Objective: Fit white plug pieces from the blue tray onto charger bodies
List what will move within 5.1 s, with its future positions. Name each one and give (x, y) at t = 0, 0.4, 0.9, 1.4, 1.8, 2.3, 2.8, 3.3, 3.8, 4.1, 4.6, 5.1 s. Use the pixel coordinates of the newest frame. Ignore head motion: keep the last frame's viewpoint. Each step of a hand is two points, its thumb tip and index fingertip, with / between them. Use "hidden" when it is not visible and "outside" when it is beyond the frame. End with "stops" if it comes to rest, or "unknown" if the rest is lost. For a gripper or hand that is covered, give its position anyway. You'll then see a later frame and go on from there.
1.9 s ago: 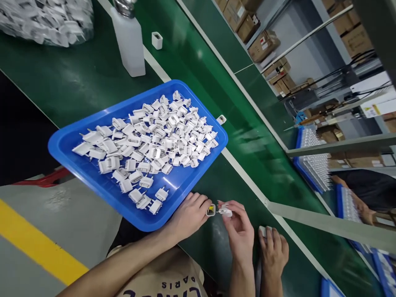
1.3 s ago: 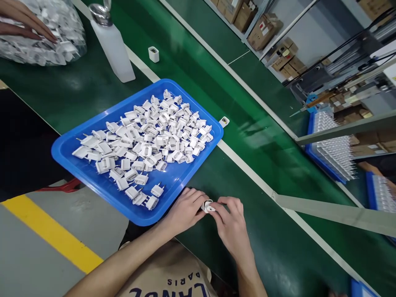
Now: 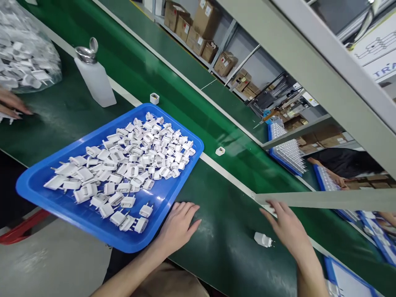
white charger body: (220, 151) (219, 156) (200, 182) (179, 211) (186, 211) (188, 216) (190, 217) (191, 217) (259, 245) stops
white two-pin plug piece: hidden hidden hidden (209, 198) (210, 220) (198, 215) (200, 217) (200, 215) (271, 249) stops
white charger body: (154, 98) (154, 98) (154, 98) (154, 98) (154, 98) (154, 98) (154, 98) (154, 98) (154, 98) (210, 148) (178, 223) (181, 237)
right hand: (258, 204)/(258, 201) (213, 153)/(216, 152) (159, 191)/(156, 183) (200, 201)/(202, 193) (204, 216)/(206, 218) (196, 215)/(196, 215) (196, 219)/(195, 220) (200, 216)/(200, 220) (257, 201)/(261, 201) (213, 145)/(218, 141) (197, 200)/(193, 187) (179, 189)/(173, 181)

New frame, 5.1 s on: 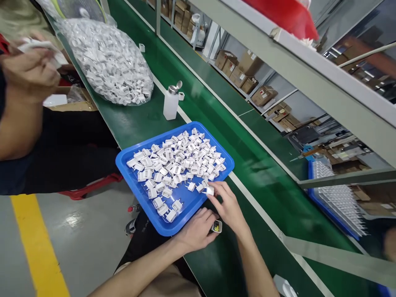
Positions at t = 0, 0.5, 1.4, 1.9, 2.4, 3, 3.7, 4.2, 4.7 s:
white charger body: (217, 226) (218, 226) (216, 231) (214, 228) hidden hidden hidden outside outside
white two-pin plug piece: (210, 191) (220, 233) (217, 238) (213, 230) hidden hidden hidden outside outside
white charger body: (181, 96) (181, 96) (181, 96) (181, 96) (181, 96) (181, 96) (217, 127) (223, 214) (223, 222)
white two-pin plug piece: hidden hidden hidden hidden hidden (209, 180) (221, 210) (231, 233) (222, 233)
left hand: (216, 230)/(218, 220) (214, 229)/(218, 224) (216, 231)/(213, 230) (217, 233)/(213, 230) (218, 230)/(219, 223) (215, 231)/(219, 224) unknown
right hand: (210, 194)/(206, 186) (219, 227)/(220, 228) (219, 230)/(217, 233) (219, 228)/(216, 236) (274, 241)/(274, 240) (206, 179)/(207, 177) (215, 125)/(217, 125) (223, 233)/(226, 218) (217, 231)/(218, 226)

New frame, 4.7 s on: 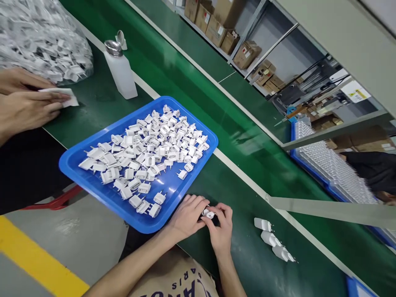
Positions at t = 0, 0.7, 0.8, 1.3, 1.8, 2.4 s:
left hand: (203, 214)/(208, 207) (206, 216)/(205, 214) (205, 216)/(205, 215) (204, 217)/(204, 216) (204, 217)/(204, 217) (205, 219)/(206, 213)
right hand: (205, 214)/(206, 209) (209, 215)/(208, 216) (208, 216)/(207, 217) (208, 218)/(206, 217) (208, 217)/(205, 218) (207, 215)/(206, 222)

